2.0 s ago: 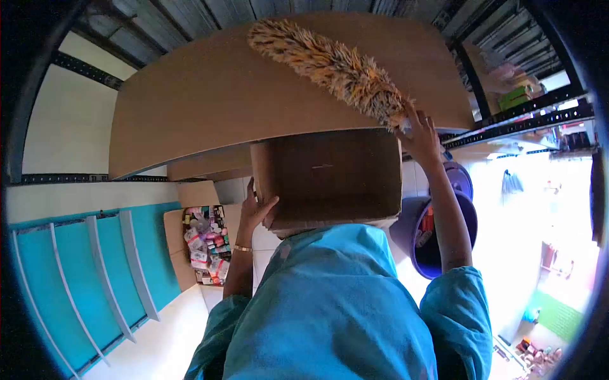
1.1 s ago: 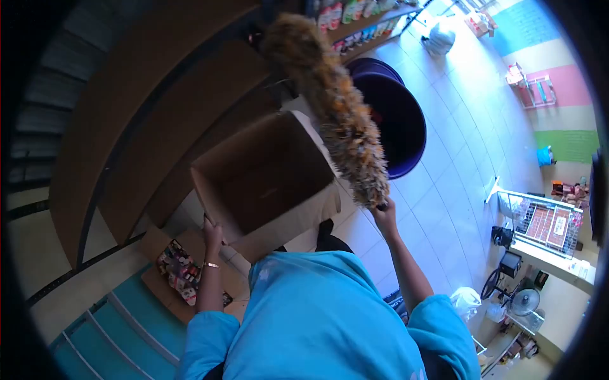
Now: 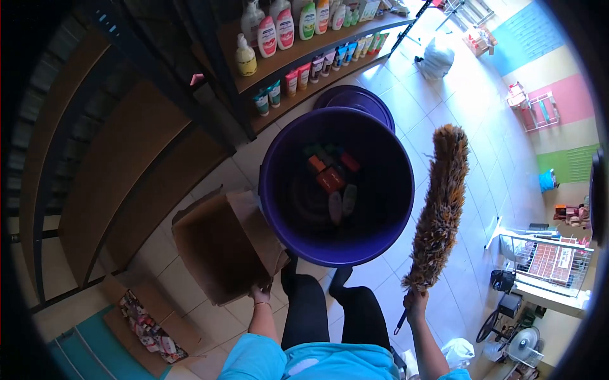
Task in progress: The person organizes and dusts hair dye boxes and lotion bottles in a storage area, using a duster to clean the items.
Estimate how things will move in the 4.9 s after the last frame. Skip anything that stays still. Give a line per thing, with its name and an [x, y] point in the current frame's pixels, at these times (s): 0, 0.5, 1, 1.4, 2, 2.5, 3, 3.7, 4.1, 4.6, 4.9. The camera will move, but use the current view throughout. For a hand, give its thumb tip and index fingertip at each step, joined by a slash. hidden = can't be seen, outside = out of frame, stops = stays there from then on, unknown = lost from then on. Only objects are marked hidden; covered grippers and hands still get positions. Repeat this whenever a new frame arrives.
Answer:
empty brown cardboard box: [226, 245] [231, 263] stops
brown feather duster: [442, 214] [459, 219] [473, 159] [461, 122] [422, 114] [388, 94] [403, 95] [407, 102] [406, 111] [367, 184] [382, 150]
white lotion bottle with yellow cap: [335, 207] [335, 207] [335, 207] [335, 207] [335, 207] [335, 207] [341, 204] [355, 185] [368, 190] [409, 204] [395, 200]
left hand: [252, 277]/[249, 277] [283, 280]/[257, 281] [360, 266]/[354, 259] [359, 251]/[352, 245] [383, 245]/[376, 242] [338, 216]/[332, 207] [335, 216]/[329, 205] [353, 194]/[335, 186] [363, 204]/[354, 194] [402, 216]/[403, 206] [382, 216]/[376, 193]
right hand: [413, 283]/[414, 292] [442, 290]/[446, 294] [476, 239]/[477, 245] [479, 179]/[482, 184] [457, 171]/[459, 172] [400, 157]/[399, 149] [398, 153]/[397, 146] [398, 152]/[398, 144] [397, 151]/[398, 143] [403, 198]/[384, 190] [394, 201]/[379, 185]

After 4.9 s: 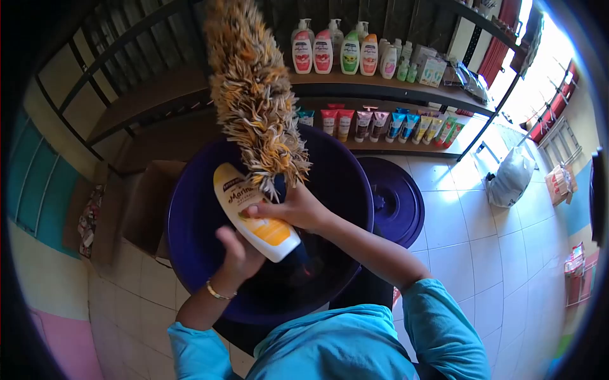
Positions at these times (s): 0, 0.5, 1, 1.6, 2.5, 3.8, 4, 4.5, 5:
brown feather duster: [259, 109] [212, 216] [282, 134] [275, 166] [246, 233] [270, 152] [266, 151] [253, 153] [253, 153]
white lotion bottle with yellow cap: [255, 213] [185, 165] [205, 191] [181, 191] [186, 159] [217, 188] [237, 185] [291, 93] [317, 48]
left hand: [222, 219]/[251, 196] [182, 209]/[212, 181] [185, 190]/[210, 171] [149, 200]/[172, 164] [167, 195]/[195, 168] [203, 188]/[220, 169] [237, 193]/[241, 177] [197, 193]/[190, 170] [216, 194]/[209, 182]
right hand: [251, 210]/[254, 179] [323, 234]/[316, 206] [362, 214]/[354, 196] [351, 237]/[344, 219] [342, 260]/[332, 233] [325, 174]/[321, 148] [298, 179]/[293, 142] [302, 99]/[299, 87] [319, 50]/[324, 43]

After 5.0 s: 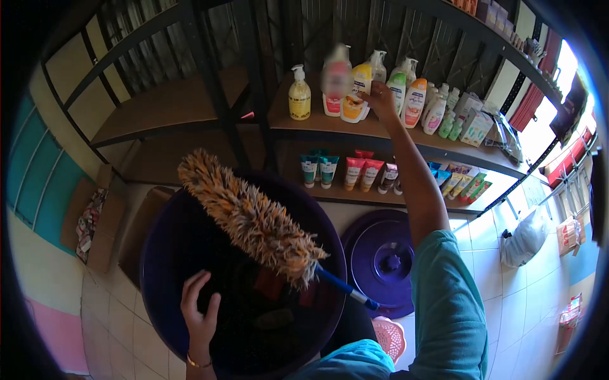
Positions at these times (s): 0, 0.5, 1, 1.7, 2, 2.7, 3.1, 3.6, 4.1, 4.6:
brown feather duster: [262, 228] [262, 228] [262, 228] [262, 228] [262, 228] [257, 224] [254, 224] [223, 232] [213, 301] [273, 234]
white lotion bottle with green cap: [274, 319] [274, 319] [274, 319] [274, 319] [274, 319] [256, 312] [237, 304] [144, 372] [142, 374] [139, 377]
left hand: [218, 293]/[209, 276] [221, 292]/[206, 274] [224, 294]/[210, 273] [220, 294]/[211, 275] [227, 296]/[229, 286] [238, 335]/[238, 323] [221, 308]/[211, 291] [115, 322]/[123, 296] [123, 301]/[145, 276] [116, 306]/[115, 287]
right hand: [358, 94]/[365, 85] [352, 99]/[356, 90] [351, 97]/[358, 87] [357, 94]/[370, 82] [343, 161]/[335, 151] [310, 273]/[285, 255] [308, 262]/[288, 229] [310, 340]/[305, 318] [342, 352]/[328, 338] [350, 333]/[344, 311]

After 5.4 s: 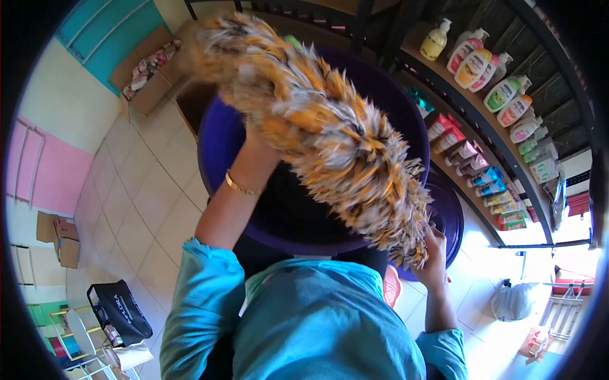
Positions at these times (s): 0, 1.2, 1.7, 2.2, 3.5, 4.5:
brown feather duster: [333, 147] [376, 99] [349, 154] [334, 167] stops
white lotion bottle with green cap: [293, 44] [294, 129] [396, 119] [447, 92] [454, 103] [452, 109]
left hand: [271, 71]/[312, 63] [260, 94]/[299, 91] [356, 66]/[376, 82] [413, 45]/[427, 54] [447, 93]/[449, 90] [448, 100]/[449, 96]
right hand: [404, 253]/[415, 215] [429, 197]/[442, 160] [385, 168]/[379, 154] [507, 163]/[508, 147] [519, 107]/[524, 99] [519, 103]/[524, 95]

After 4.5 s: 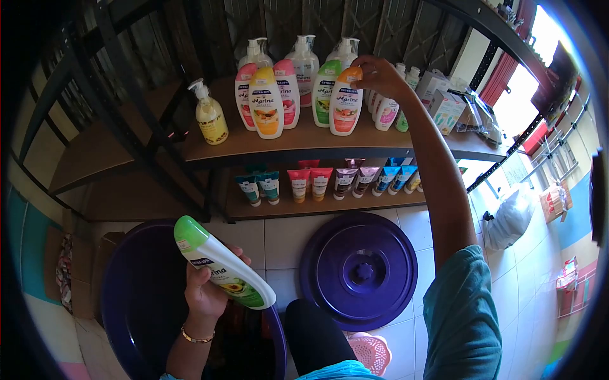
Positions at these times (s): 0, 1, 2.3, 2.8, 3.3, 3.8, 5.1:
white lotion bottle with green cap: [225, 266] [307, 201] [365, 88] [363, 87] [364, 88] [365, 88] hidden
large purple plastic bin: [193, 309] [193, 309] [193, 309] [193, 309] [193, 309] [193, 309] [195, 323]
left hand: [204, 272]/[216, 240] [310, 221]/[289, 175] [346, 84]/[357, 64] [343, 88]/[357, 66] [345, 96]/[335, 54] [330, 145]/[319, 107] [138, 376]/[130, 366]
right hand: [353, 86]/[353, 68] [326, 205]/[308, 153] [367, 76]/[360, 66] [364, 76]/[357, 65] [367, 77]/[360, 67] [380, 67]/[384, 49] [372, 215]/[385, 199]

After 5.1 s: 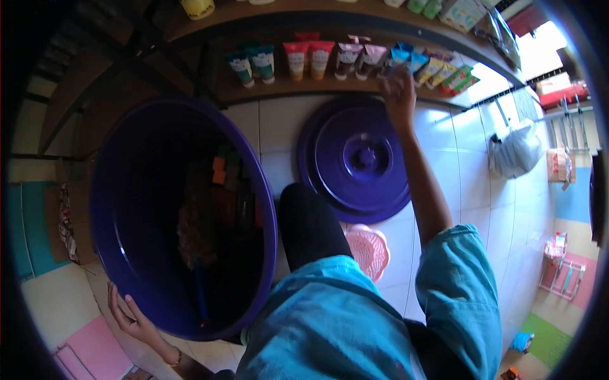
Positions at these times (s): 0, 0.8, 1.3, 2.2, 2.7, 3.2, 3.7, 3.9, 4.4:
small pink plastic basket: [366, 253] [366, 244] [381, 174] [410, 220] stops
round purple bin lid: [362, 159] [362, 159] [362, 159] [372, 177] [414, 212] [391, 263] stops
large purple plastic bin: [184, 218] [194, 208] [191, 210] [213, 213] [225, 220] [223, 231] [200, 254] stops
left hand: [124, 295]/[114, 286] [136, 297]/[113, 289] [143, 310]/[121, 297] [167, 324]/[150, 310] [144, 321]/[141, 301] [168, 315]/[149, 299] outside unknown
right hand: [379, 81]/[395, 66] [384, 252]/[392, 242] [392, 197]/[394, 197] [362, 230]/[388, 211] [425, 220]/[433, 213] [335, 223]/[354, 189] [283, 365]/[262, 337] outside [204, 379]/[203, 364]

